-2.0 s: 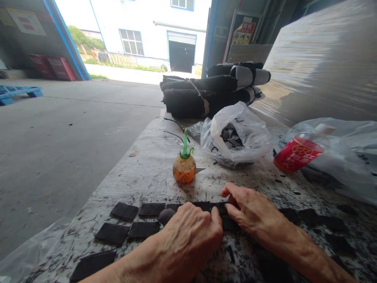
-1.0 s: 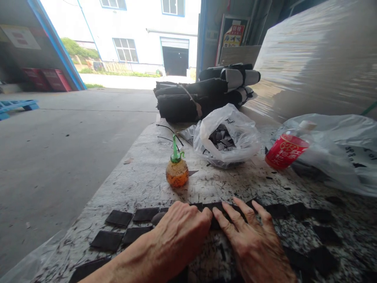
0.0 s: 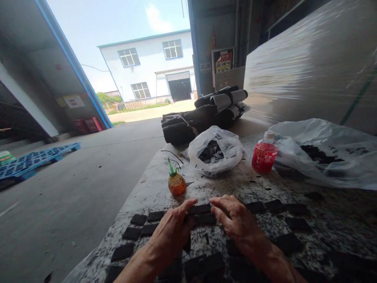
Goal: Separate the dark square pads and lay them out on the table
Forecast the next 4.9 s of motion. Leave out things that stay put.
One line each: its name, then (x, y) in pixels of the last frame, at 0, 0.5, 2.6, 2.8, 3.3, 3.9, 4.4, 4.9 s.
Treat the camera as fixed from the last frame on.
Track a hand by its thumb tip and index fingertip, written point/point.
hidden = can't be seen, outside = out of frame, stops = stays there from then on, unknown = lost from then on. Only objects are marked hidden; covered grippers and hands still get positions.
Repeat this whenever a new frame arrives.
dark-handled hand tool: (187, 240) (199, 234) (181, 234) (181, 234) (180, 233) (181, 233) (180, 232) (179, 229)
dark square pad: hidden (211, 214) (219, 205) stops
left hand: (192, 219)/(198, 203) (209, 230)/(210, 219) (213, 239)/(222, 210) (213, 237)/(220, 209) (210, 239)/(220, 208) (212, 242)/(219, 209) (211, 237)/(219, 210) (208, 236)/(217, 207)
right hand: (216, 210)/(208, 205) (216, 214)/(216, 218) (228, 209)/(228, 208) (229, 210)/(228, 209) (235, 200)/(233, 202) (231, 208)/(233, 214) (234, 210)/(235, 216) (235, 209)/(236, 214)

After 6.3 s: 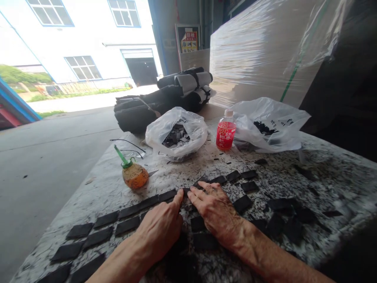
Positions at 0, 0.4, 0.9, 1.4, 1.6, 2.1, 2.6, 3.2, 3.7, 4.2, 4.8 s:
dark-handled hand tool: hidden (155, 235) outside outside outside outside (166, 272) hidden hidden (191, 180) (189, 181)
dark square pad: (186, 192) (186, 194) (188, 196) (188, 196) (188, 196) (188, 196) (188, 196) (201, 182) (202, 182) (198, 181) (202, 181)
dark square pad: hidden hidden hidden (172, 274) (167, 267) outside (222, 212) (220, 177) (219, 178) (220, 177) (222, 176)
left hand: (177, 214)/(180, 191) (171, 199)/(182, 188) (135, 260)/(150, 233) outside/(126, 277) outside/(146, 276) outside (180, 262)/outside (199, 187)/(198, 181) (201, 185)/(199, 181) (200, 182)/(199, 180) (200, 180)/(196, 179)
right hand: (200, 204)/(187, 193) (200, 204)/(188, 197) (205, 206)/(189, 200) outside/(177, 281) (179, 269)/(175, 271) outside (230, 206)/(231, 212) (228, 170)/(230, 176) (227, 172)/(230, 177) (228, 172)/(229, 178) (230, 172)/(231, 176)

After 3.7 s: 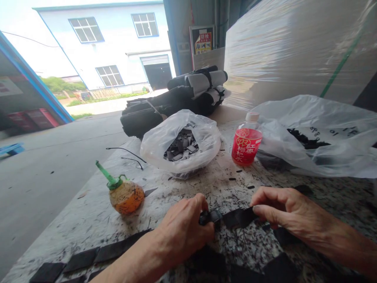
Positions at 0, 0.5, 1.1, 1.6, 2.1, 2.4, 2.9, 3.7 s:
dark square pad: (211, 216) (205, 215) (210, 214) (192, 230) (189, 227) (187, 226) (191, 229) (191, 229)
dark square pad: (239, 218) (238, 215) (243, 216) (210, 220) (203, 219) (203, 219) (206, 217) (206, 218)
left hand: (209, 226)/(207, 216) (208, 220)/(207, 214) (208, 216)/(203, 210) (174, 254)/(197, 246) unknown
right hand: (251, 209)/(256, 219) (252, 211)/(254, 218) (257, 211)/(258, 218) (223, 214)/(225, 223) (214, 211)/(215, 219) (214, 212)/(216, 221) (213, 209)/(215, 218) (214, 209)/(216, 217)

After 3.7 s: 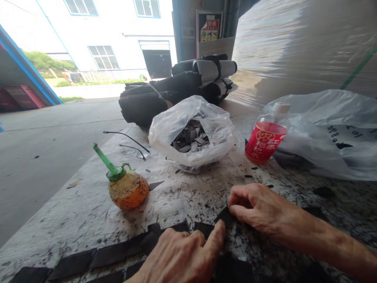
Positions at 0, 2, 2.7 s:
left hand: (206, 257)/(224, 222) (198, 253)/(216, 246) unknown
right hand: (236, 208)/(238, 218) (252, 237)/(223, 219) (250, 247)/(223, 234)

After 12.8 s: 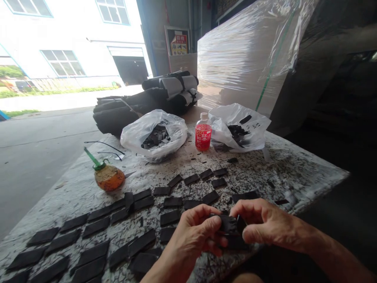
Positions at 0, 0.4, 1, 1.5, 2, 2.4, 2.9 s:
dark square pad: (227, 224) (221, 223) (201, 207) (216, 224) (209, 230) (206, 235) (210, 230)
dark square pad: (240, 225) (241, 228) (253, 206) hidden hidden hidden hidden
left hand: (223, 217)/(221, 217) (215, 215)/(212, 217) (197, 203)/(197, 205) (210, 215)/(211, 216) (209, 232)/(210, 218) (205, 240)/(204, 218) (201, 238)/(203, 225)
right hand: (240, 235)/(230, 225) (245, 242)/(238, 236) (253, 209)/(248, 211) (222, 238)/(212, 213) (220, 232)/(212, 232) (217, 243)/(208, 243) (226, 229)/(225, 202)

